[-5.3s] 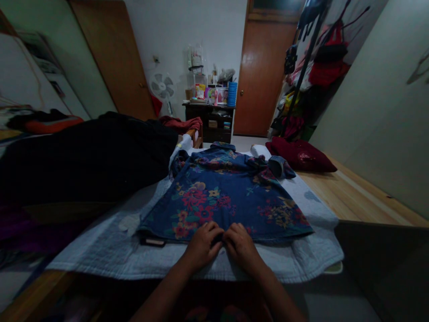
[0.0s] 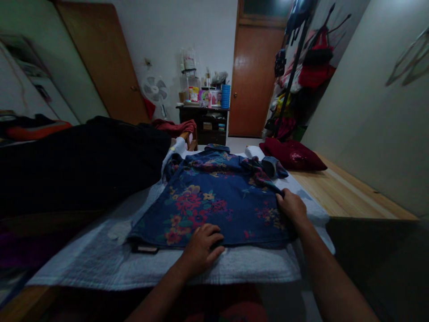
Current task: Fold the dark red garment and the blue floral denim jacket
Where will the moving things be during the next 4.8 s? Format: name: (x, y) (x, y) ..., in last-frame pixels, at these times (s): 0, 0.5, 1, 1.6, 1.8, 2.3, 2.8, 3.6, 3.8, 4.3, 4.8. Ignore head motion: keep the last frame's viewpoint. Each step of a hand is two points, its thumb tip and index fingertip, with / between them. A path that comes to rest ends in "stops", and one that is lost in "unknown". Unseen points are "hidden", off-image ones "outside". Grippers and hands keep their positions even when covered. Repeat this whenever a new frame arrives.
left hand: (222, 247)/(225, 240) (254, 235)/(257, 218) (260, 236)/(267, 222) (267, 240)/(274, 230) (252, 232)/(258, 221) (220, 216)/(218, 201) (195, 205)/(190, 194) (162, 205)/(164, 193) (159, 206)/(160, 196) (205, 228)/(209, 223) (212, 244)/(215, 241)
right hand: (277, 194)/(281, 195) (281, 201)/(283, 198) (285, 207)/(287, 206) (280, 201)/(281, 195) (253, 198)/(249, 193) (227, 209)/(227, 200) (227, 209)/(228, 200) (212, 217)/(211, 206) (210, 220)/(211, 206) (218, 237)/(214, 217) (229, 243)/(226, 243)

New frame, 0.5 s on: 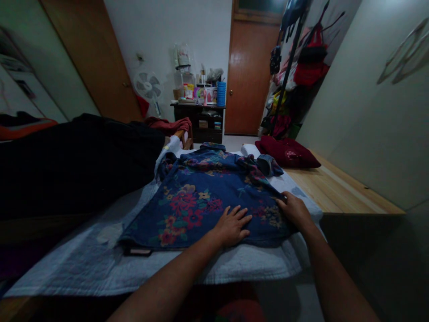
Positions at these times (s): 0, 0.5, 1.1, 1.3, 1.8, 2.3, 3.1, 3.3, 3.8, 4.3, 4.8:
left hand: (250, 234)/(253, 216) (256, 235)/(263, 220) (262, 238)/(270, 228) (248, 230)/(254, 220) (216, 216)/(214, 201) (190, 205)/(185, 194) (156, 206)/(158, 193) (152, 207)/(154, 197) (200, 229)/(205, 224) (207, 244)/(211, 241) (207, 246)/(209, 248)
right hand: (277, 199)/(279, 196) (280, 205)/(282, 204) (276, 199)/(276, 193) (248, 197)/(245, 192) (223, 208)/(223, 200) (223, 208)/(224, 200) (207, 217)/(206, 206) (206, 220)/(206, 206) (213, 237)/(209, 217) (225, 243)/(221, 243) (224, 245)/(222, 246)

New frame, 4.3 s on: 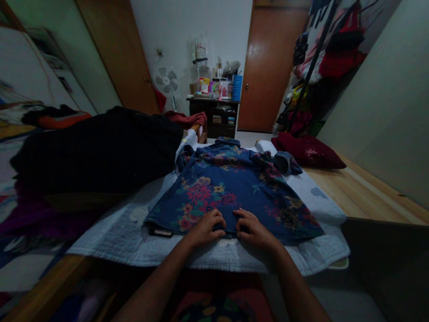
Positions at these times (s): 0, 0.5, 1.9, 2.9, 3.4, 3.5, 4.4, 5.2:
left hand: (223, 234)/(226, 231) (222, 235)/(224, 237) (228, 199)/(226, 189) (231, 207)/(230, 195) (233, 203)/(231, 191) (233, 196)/(231, 187) (229, 179)/(223, 172) (226, 179)/(223, 172)
right hand: (239, 234)/(236, 234) (239, 236)/(236, 237) (240, 217)/(239, 203) (233, 197)/(230, 189) (236, 189)/(237, 181) (236, 189)/(236, 181) (236, 188)/(241, 179) (235, 178)/(237, 172)

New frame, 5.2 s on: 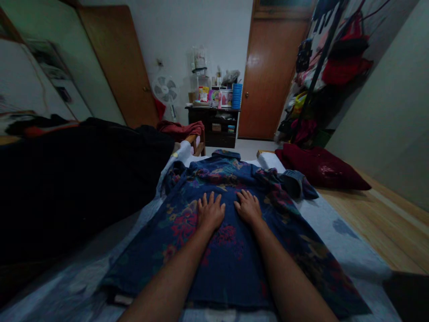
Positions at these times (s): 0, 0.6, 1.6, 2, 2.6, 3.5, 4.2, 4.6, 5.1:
left hand: (224, 205)/(220, 195) (229, 201)/(230, 191) (240, 204)/(236, 192) (241, 204)/(236, 192) (232, 199)/(232, 190) (258, 225)/(255, 211) (275, 237)/(266, 215) (279, 235)/(278, 218) (271, 233)/(268, 218)
right hand: (235, 202)/(237, 193) (243, 199)/(249, 192) (281, 191)/(281, 195) (292, 186)/(290, 187) (298, 196)/(296, 200) (296, 203)/(297, 207) (302, 211)/(302, 214) (291, 204)/(297, 203) (288, 193)/(288, 192)

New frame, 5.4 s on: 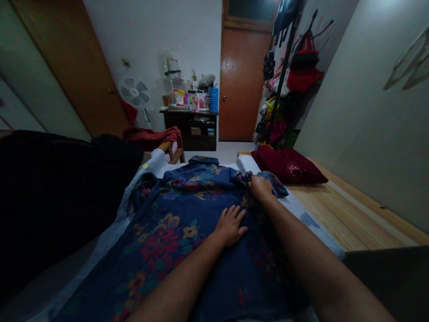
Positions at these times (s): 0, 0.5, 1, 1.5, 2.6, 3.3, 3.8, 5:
left hand: (248, 228)/(246, 211) (251, 220)/(249, 206) (240, 202)/(233, 193) (260, 220)/(254, 203) (252, 247)/(252, 229) (262, 227)/(257, 208) (266, 274)/(264, 242) (198, 231)/(194, 216)
right hand: (250, 180)/(253, 181) (255, 178)/(259, 179) (257, 185)/(261, 184) (262, 196)/(266, 197) (258, 196)/(263, 196) (264, 190)/(266, 192) (261, 201)/(266, 202) (203, 216)/(206, 205)

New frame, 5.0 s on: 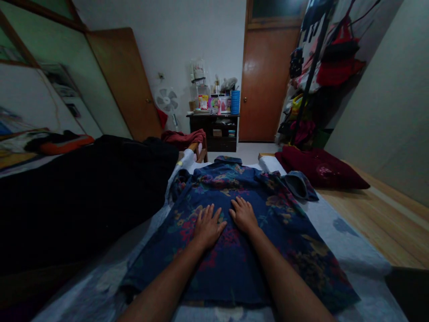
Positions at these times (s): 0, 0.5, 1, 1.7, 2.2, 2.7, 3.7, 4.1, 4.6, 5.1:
left hand: (226, 222)/(221, 209) (183, 195)/(179, 187) (191, 191)/(186, 187) (187, 192)/(190, 184) (222, 210)/(219, 200) (197, 204)/(191, 205) (187, 189)/(190, 186) (211, 198)/(213, 192) (212, 196)/(208, 189) (198, 218)/(190, 207)

